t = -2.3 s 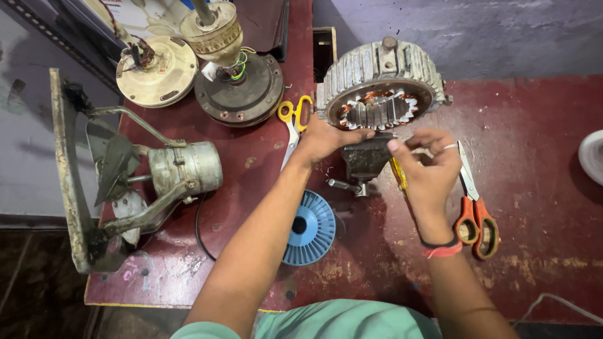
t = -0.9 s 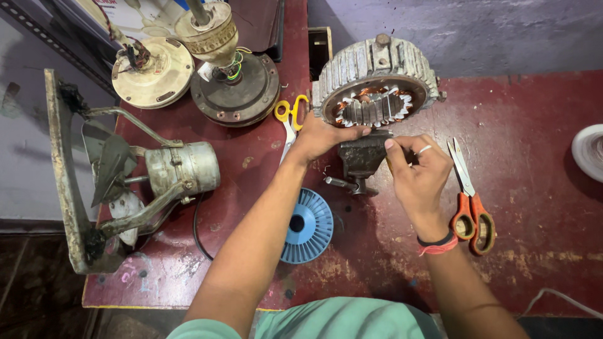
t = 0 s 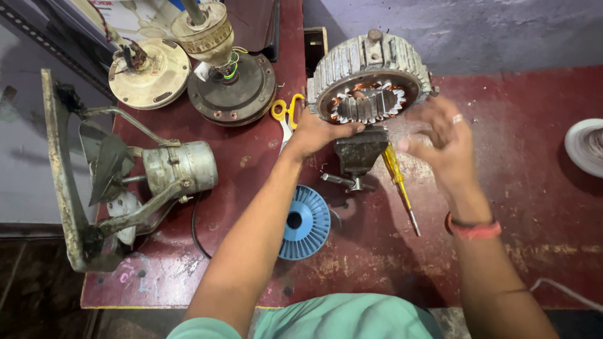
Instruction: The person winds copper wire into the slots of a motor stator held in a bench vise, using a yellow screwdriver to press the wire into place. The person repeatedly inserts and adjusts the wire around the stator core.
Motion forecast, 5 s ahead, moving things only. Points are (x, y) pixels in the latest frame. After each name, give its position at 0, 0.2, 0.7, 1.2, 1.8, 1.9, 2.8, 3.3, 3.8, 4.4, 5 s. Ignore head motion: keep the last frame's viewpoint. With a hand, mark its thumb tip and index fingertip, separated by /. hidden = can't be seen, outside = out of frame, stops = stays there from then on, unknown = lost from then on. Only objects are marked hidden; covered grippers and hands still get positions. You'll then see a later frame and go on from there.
yellow screwdriver: (399, 185) (399, 185) (399, 185) (399, 185) (399, 185) (399, 185) (399, 185) (399, 185) (412, 193) (431, 227) (374, 197)
thin copper wire: hidden hidden hidden (374, 132) (379, 147) (379, 153) (381, 126) (378, 158) hidden hidden hidden
right hand: (402, 146)/(426, 110) (377, 122)/(385, 80) (377, 131)/(387, 86) (379, 137)/(380, 133) (387, 152)/(380, 152) (388, 167)/(381, 169) (382, 128)/(382, 124) (367, 271)/(364, 269) (410, 200)/(415, 195) (395, 176)/(407, 172) (366, 162)/(373, 156)

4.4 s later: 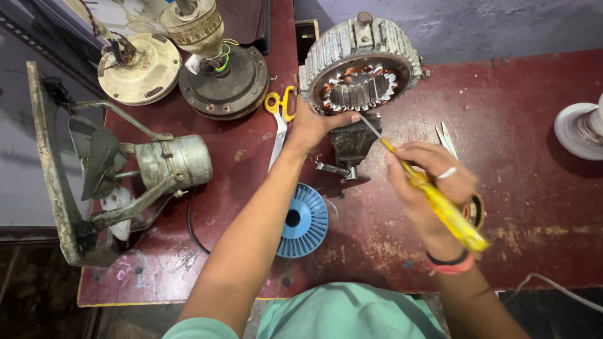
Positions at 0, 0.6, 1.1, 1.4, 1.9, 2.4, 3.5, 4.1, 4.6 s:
yellow screwdriver: (426, 186) (372, 168) (356, 160) (361, 163) (383, 189) (395, 180) (376, 155) (370, 165) (392, 197)
right hand: (390, 155)/(401, 150) (361, 143)/(367, 136) (348, 130)/(353, 125) (350, 135)/(355, 131) (368, 161)/(372, 159) (382, 149)/(387, 147) (372, 127)/(373, 125) (371, 144)/(373, 141) (381, 158)/(383, 154)

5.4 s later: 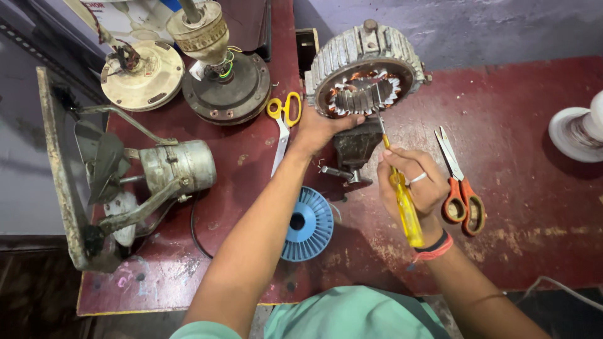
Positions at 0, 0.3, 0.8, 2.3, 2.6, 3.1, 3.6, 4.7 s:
yellow screwdriver: (400, 188) (396, 182) (389, 167) (373, 171) (364, 165) (378, 180) (415, 184) (415, 189)
right hand: (385, 155)/(388, 153) (381, 153)/(386, 152) (376, 139)/(379, 135) (358, 134)/(360, 133) (351, 130)/(354, 128) (361, 147)/(365, 146) (392, 152)/(393, 147) (392, 160)/(394, 159)

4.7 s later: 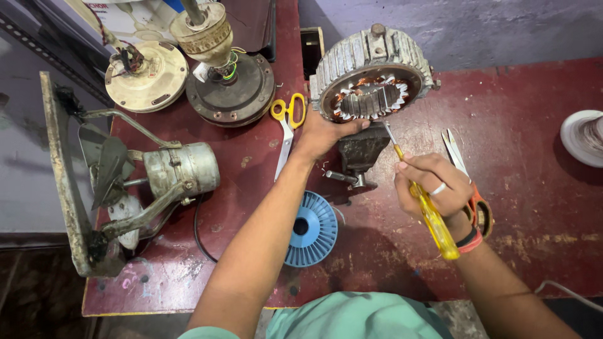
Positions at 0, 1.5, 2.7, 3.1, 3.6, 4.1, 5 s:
yellow screwdriver: (424, 198) (399, 176) (478, 243) (461, 175) (400, 136) (402, 137) (507, 122)
ribbed motor stator: (371, 77) (372, 77) (369, 75) (371, 73) (371, 73) (363, 76) (401, 77)
dark metal bench vise: (361, 152) (361, 152) (361, 152) (361, 152) (361, 152) (360, 144) (346, 119)
left hand: (366, 127)/(358, 93) (366, 126)/(358, 94) (368, 127)/(354, 83) (344, 154)/(311, 99) (291, 126)/(299, 93) (332, 96)/(329, 81) (311, 134)/(308, 127)
right hand: (400, 167)/(402, 167) (384, 141)/(387, 144) (455, 199)/(458, 199) (430, 164)/(431, 155) (378, 138)/(380, 149) (378, 139)/(384, 149) (470, 112)/(464, 122)

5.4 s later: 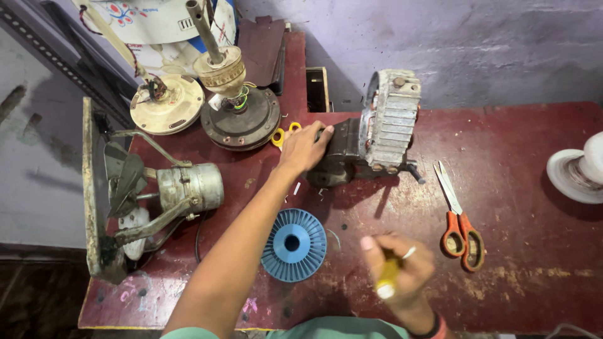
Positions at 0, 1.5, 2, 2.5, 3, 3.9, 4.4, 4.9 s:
yellow screwdriver: (388, 275) (426, 178) (405, 180) (392, 189) (382, 189) (409, 270) (401, 268) (402, 269)
ribbed motor stator: (391, 119) (377, 100) stops
dark metal bench vise: (345, 151) (347, 170) (343, 174) stops
left hand: (330, 131)/(324, 133) (357, 130)/(335, 107) (356, 126)/(335, 109) (352, 127)/(334, 109) (352, 127)/(336, 109) (251, 165)/(246, 152) (273, 293)/(272, 283) (282, 294)/(282, 287)
right hand: (368, 239)/(374, 244) (390, 158)/(400, 155) (379, 155)/(388, 155) (376, 165)/(378, 160) (367, 166)/(369, 159) (395, 240)/(396, 233) (385, 242)/(386, 234) (385, 240)/(386, 232)

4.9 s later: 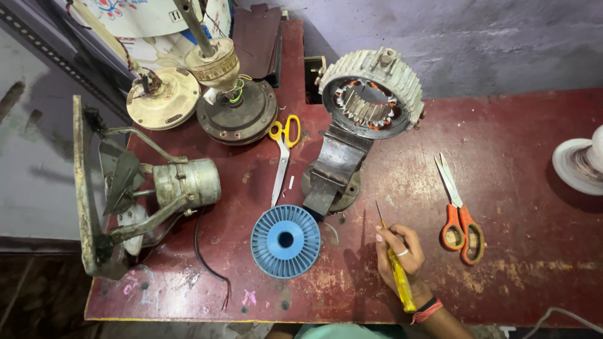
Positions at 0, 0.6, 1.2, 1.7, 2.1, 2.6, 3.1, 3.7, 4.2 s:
yellow screwdriver: (396, 264) (394, 261) (386, 220) (371, 191) (364, 190) (341, 181) (334, 171) (336, 175) (338, 183)
left hand: (277, 287)/(277, 280) (275, 289)/(274, 285) (299, 129)/(284, 127) (350, 118)/(324, 96) (350, 116)/(326, 96) (348, 119)/(325, 95) (346, 117)/(327, 96) stops
right hand: (380, 234)/(380, 227) (378, 234)/(377, 227) (374, 189)/(377, 182) (360, 165)/(361, 158) (356, 165)/(356, 158) (340, 162)/(341, 151) (337, 146)/(344, 133) (340, 153)/(343, 141) (337, 157)/(342, 148)

